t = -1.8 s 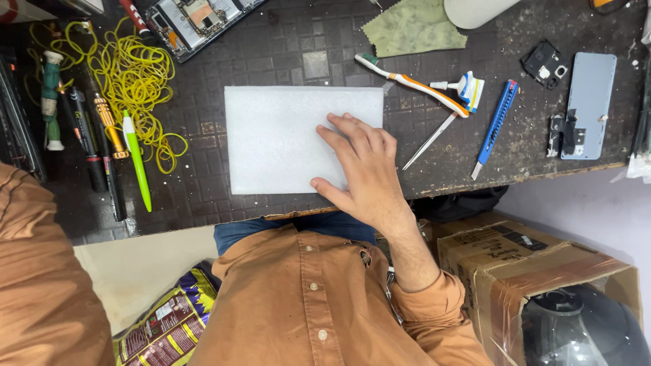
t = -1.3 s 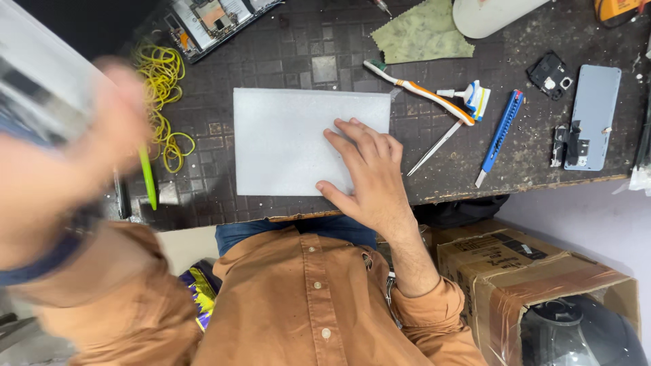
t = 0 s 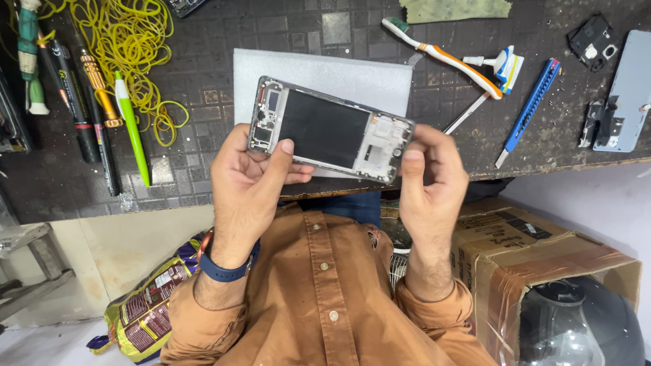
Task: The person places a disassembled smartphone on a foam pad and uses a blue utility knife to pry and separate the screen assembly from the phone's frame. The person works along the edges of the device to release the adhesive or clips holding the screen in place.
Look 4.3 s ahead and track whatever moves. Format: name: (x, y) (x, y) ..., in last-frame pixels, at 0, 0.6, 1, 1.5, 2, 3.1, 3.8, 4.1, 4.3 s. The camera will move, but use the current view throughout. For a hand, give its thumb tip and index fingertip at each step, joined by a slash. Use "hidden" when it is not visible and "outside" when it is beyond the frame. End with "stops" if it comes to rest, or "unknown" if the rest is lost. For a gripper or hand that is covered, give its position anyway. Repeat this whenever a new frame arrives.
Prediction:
blue utility knife: (529, 110) (534, 105) (527, 108) (562, 126) (463, 236) (436, 178) (405, 160) (401, 156) (396, 155)
left hand: (288, 143)/(283, 139) (292, 157)/(254, 135) (287, 158)/(248, 140) (282, 156)/(250, 133) (372, 209)/(373, 211) (332, 148)/(332, 131) (331, 146)/(332, 125) stops
right hand: (409, 149)/(413, 132) (512, 145)/(531, 142) (518, 151)/(530, 144) (548, 166)/(562, 157) (403, 231)/(429, 228) (399, 160)/(407, 150) (371, 140)/(385, 130) (363, 140)/(379, 127) (358, 141)/(376, 126)

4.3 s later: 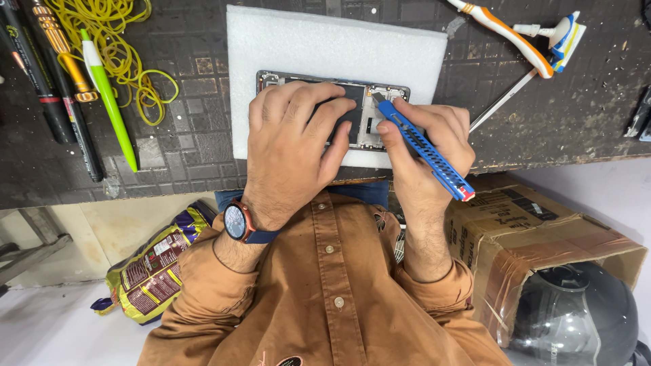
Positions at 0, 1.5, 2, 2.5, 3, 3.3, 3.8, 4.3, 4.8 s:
blue utility knife: (425, 147) (488, 165) (533, 88) (515, 69) stops
metal tweezers: (503, 100) (503, 100) (503, 100) (488, 103) (491, 131) (490, 120) (451, 99) (449, 97) (450, 91)
left hand: (346, 126)/(346, 101) (392, 207)/(407, 209) (331, 133)/(327, 103) (333, 131)/(333, 105) (336, 132)/(333, 103) (336, 131)/(334, 103) (336, 131)/(333, 104) (338, 129)/(333, 104) (343, 123)/(335, 103)
right hand: (375, 122)/(397, 105) (426, 187)/(426, 177) (529, 141)/(539, 136) (470, 117)/(502, 104) (505, 169)/(490, 154) (428, 122)/(447, 112) (404, 97)/(416, 85) (402, 97)/(417, 87) (395, 93)/(409, 83)

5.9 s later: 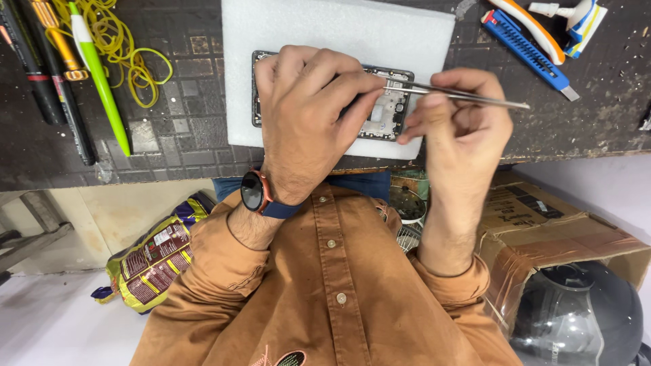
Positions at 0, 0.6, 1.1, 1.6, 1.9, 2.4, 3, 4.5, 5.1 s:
metal tweezers: (456, 96) (418, 92) (432, 87) (445, 85) (449, 86) (464, 81) (447, 87) (457, 86) (458, 84)
left hand: (376, 94)/(373, 82) (374, 112)/(387, 98) (352, 92)/(370, 66) (351, 87)/(362, 59) (354, 88)/(362, 59) (353, 84)/(360, 60) (354, 81)/(365, 62) stops
right hand: (428, 89)/(438, 80) (405, 118)/(428, 77) (403, 88)/(412, 80) (400, 84)/(408, 78) (400, 84)/(406, 78) (397, 86)/(400, 74) (389, 86)/(393, 74) (399, 84)/(397, 76) (398, 84)/(398, 76)

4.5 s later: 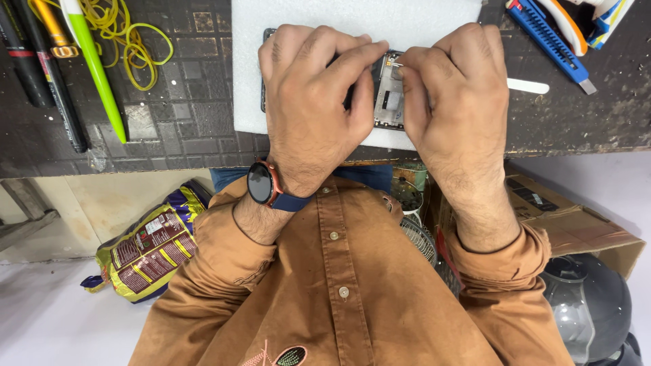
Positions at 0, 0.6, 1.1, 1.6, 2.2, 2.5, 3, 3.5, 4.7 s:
metal tweezers: (470, 76) (472, 74) (458, 77) (457, 77) (458, 80) (454, 75) (452, 73) (449, 74) (459, 76)
right hand: (412, 72)/(411, 64) (411, 72)/(413, 64) (409, 68)/(412, 66) (404, 67)/(408, 65) (403, 73)/(406, 66) (401, 65)/(406, 63) (402, 62)/(407, 62) (402, 62)/(407, 62) (415, 71)/(416, 65)

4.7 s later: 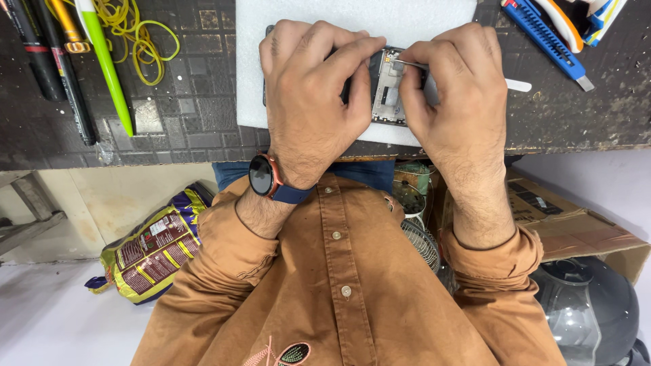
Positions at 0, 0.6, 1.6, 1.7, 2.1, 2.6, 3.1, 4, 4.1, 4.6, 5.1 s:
metal tweezers: (458, 73) (465, 72) (455, 74) (455, 75) (452, 74) (453, 79) (441, 74) (462, 78) (463, 79) (460, 77) (457, 77)
right hand: (415, 69)/(415, 62) (413, 69)/(412, 61) (401, 72)/(405, 60) (400, 73)/(401, 58) (398, 75)/(397, 60) (398, 75)/(401, 58) (400, 74)/(404, 54) (408, 80)/(410, 65) (407, 77)/(409, 62) (404, 76)/(407, 56) (402, 69)/(404, 52)

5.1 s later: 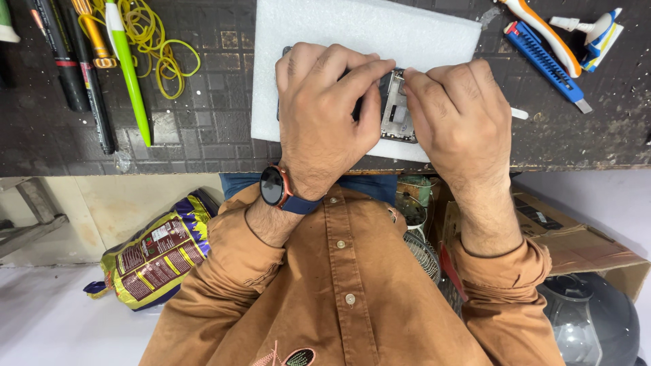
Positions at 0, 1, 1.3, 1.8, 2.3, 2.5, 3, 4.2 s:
metal tweezers: (462, 97) (456, 92) (456, 93) (422, 85) (420, 82) (419, 80) (417, 75) (422, 81)

